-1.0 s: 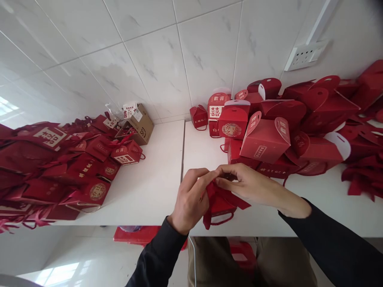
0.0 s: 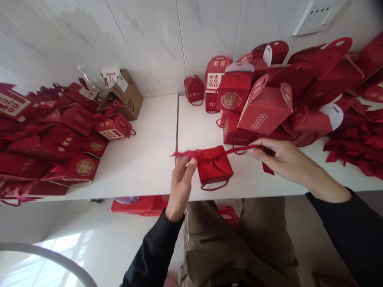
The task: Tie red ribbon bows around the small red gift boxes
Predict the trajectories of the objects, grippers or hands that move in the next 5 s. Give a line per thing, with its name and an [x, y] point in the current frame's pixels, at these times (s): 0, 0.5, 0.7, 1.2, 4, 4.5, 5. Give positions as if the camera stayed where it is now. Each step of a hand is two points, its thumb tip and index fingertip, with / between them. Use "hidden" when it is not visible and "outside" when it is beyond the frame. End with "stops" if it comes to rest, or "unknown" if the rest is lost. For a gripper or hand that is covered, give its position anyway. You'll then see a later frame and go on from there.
red plastic stool: hidden hidden hidden hidden outside outside [323, 202]
left hand: [195, 159]/[200, 161] [204, 158]/[212, 162] [204, 158]/[211, 167] [201, 157]/[208, 160] unknown
right hand: [245, 150]/[246, 154] [249, 157]/[251, 161] [252, 160]/[253, 166] [240, 165]/[245, 170] outside outside unknown

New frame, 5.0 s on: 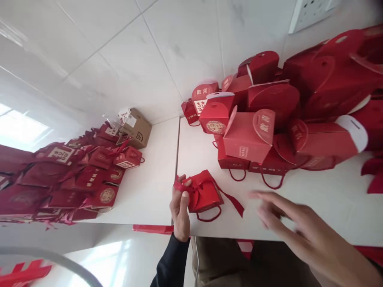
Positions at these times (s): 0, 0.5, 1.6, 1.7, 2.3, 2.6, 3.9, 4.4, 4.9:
small red gift box with cord handles: [203, 194] [200, 197] [201, 208] [201, 208] [200, 209] [197, 210] [200, 211] [203, 211] [203, 213]
left hand: [184, 192]/[190, 183] [180, 192]/[190, 199] [190, 189]/[193, 184] [189, 186]/[193, 183] [185, 183]/[192, 181] [187, 185]/[188, 181] [189, 185]/[197, 190] [197, 184]/[205, 188] [198, 186]/[206, 194]

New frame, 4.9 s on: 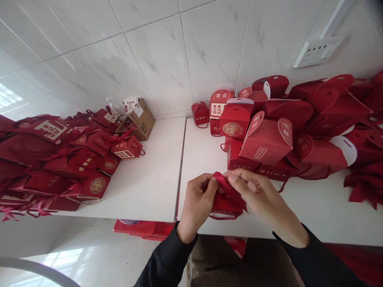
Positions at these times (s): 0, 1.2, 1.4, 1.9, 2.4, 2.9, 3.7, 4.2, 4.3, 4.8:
small red gift box with cord handles: [226, 202] [224, 202] [225, 203] [228, 204] [230, 205] [232, 205] [236, 206] [235, 203] stops
red satin ribbon: [223, 182] [223, 186] [221, 187] [223, 187] [221, 188] [225, 188] [231, 195] [235, 196] [235, 198] [233, 199]
left hand: [220, 176]/[225, 186] [221, 174]/[223, 193] [221, 173]/[227, 186] [223, 174]/[223, 191] [223, 175]/[229, 191] [231, 189]/[229, 182] [222, 196]/[231, 191] [219, 200]/[227, 199] [215, 203]/[222, 202] [207, 210]/[211, 209]
right hand: [226, 175]/[222, 183] [226, 176]/[225, 178] [225, 184]/[224, 183] [228, 189]/[227, 181] [228, 183]/[227, 188] [233, 191]/[228, 183] [233, 188]/[229, 192] [251, 188]/[247, 189] [254, 188]/[251, 190] [256, 185]/[254, 187]

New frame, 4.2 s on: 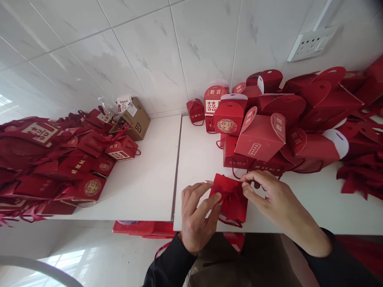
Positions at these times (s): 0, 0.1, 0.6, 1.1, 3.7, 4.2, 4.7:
small red gift box with cord handles: [230, 200] [230, 200] [227, 200] [228, 202] [125, 175] [111, 164] [112, 164]
red satin ribbon: [229, 194] [230, 195] [228, 196] [231, 195] [119, 170] [103, 158] [101, 158]
left hand: [213, 198]/[221, 197] [210, 201]/[216, 200] [202, 208]/[206, 207] [220, 208]/[227, 209] [135, 178]/[105, 177] [123, 165]/[113, 168] [229, 162]/[211, 145]
right hand: [245, 185]/[241, 186] [248, 185]/[245, 186] [250, 182]/[249, 184] [230, 178]/[231, 181] unknown

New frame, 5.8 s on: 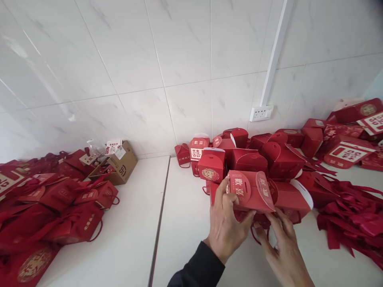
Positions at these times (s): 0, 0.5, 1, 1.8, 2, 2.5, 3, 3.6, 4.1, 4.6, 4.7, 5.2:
light red gift box with rounded flaps: [250, 192] [251, 204] [176, 180] [174, 165] stops
small red gift box with cord handles: [223, 206] [223, 206] [223, 206] [212, 233] [169, 226] [149, 173] [162, 156] stops
small red gift box with cord handles: [261, 220] [261, 220] [261, 220] [242, 226] [212, 232] [188, 178] stops
red gift box with gold emblem: [248, 161] [248, 161] [248, 161] [248, 161] [248, 161] [248, 161] [248, 161] [260, 169] [258, 174] [150, 188] [133, 192] [143, 174]
red gift box with white flap and label: [290, 199] [290, 199] [290, 199] [290, 199] [290, 199] [290, 199] [290, 199] [287, 208] [233, 217] [182, 225] [169, 227] [165, 184]
left hand: [251, 211]/[240, 203] [247, 224]/[234, 193] [177, 185]/[164, 172] [208, 254]/[194, 217] [169, 237]/[152, 217] [144, 177]/[138, 175] [233, 194]/[240, 178] [253, 178]/[254, 163] [254, 185]/[256, 161] [152, 196]/[145, 174] [135, 195]/[130, 178] [144, 183]/[133, 173]
right hand: [258, 224]/[260, 209] [259, 222]/[259, 208] [257, 225]/[257, 207] [251, 249]/[247, 229] [225, 252]/[217, 233] [206, 239]/[200, 220] [357, 220]/outside [274, 208]/[295, 194] unknown

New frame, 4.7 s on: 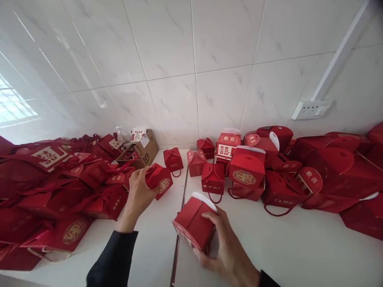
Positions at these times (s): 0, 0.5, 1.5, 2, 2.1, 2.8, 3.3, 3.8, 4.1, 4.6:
red gift box with gold emblem: [159, 180] [166, 163] [170, 157] stops
red gift box with white flap and label: [195, 223] [190, 177] [185, 170] stops
red gift box with gold emblem and white flap: [247, 169] [247, 169] [247, 169] [247, 169] [247, 169] [247, 169] [251, 172] [243, 271] outside [234, 277]
red satin ribbon: hidden hidden hidden outside outside [327, 266] [344, 278] [374, 199] [299, 232] [287, 222]
left hand: [159, 183]/[155, 165] [165, 172]/[156, 160] unknown
right hand: [200, 242]/[204, 213] [183, 188]/[194, 179] outside outside outside [252, 247]/[244, 246] [266, 240]/[261, 248] [354, 131]/[341, 139] [269, 204]/[274, 205] [262, 230]/[253, 222]

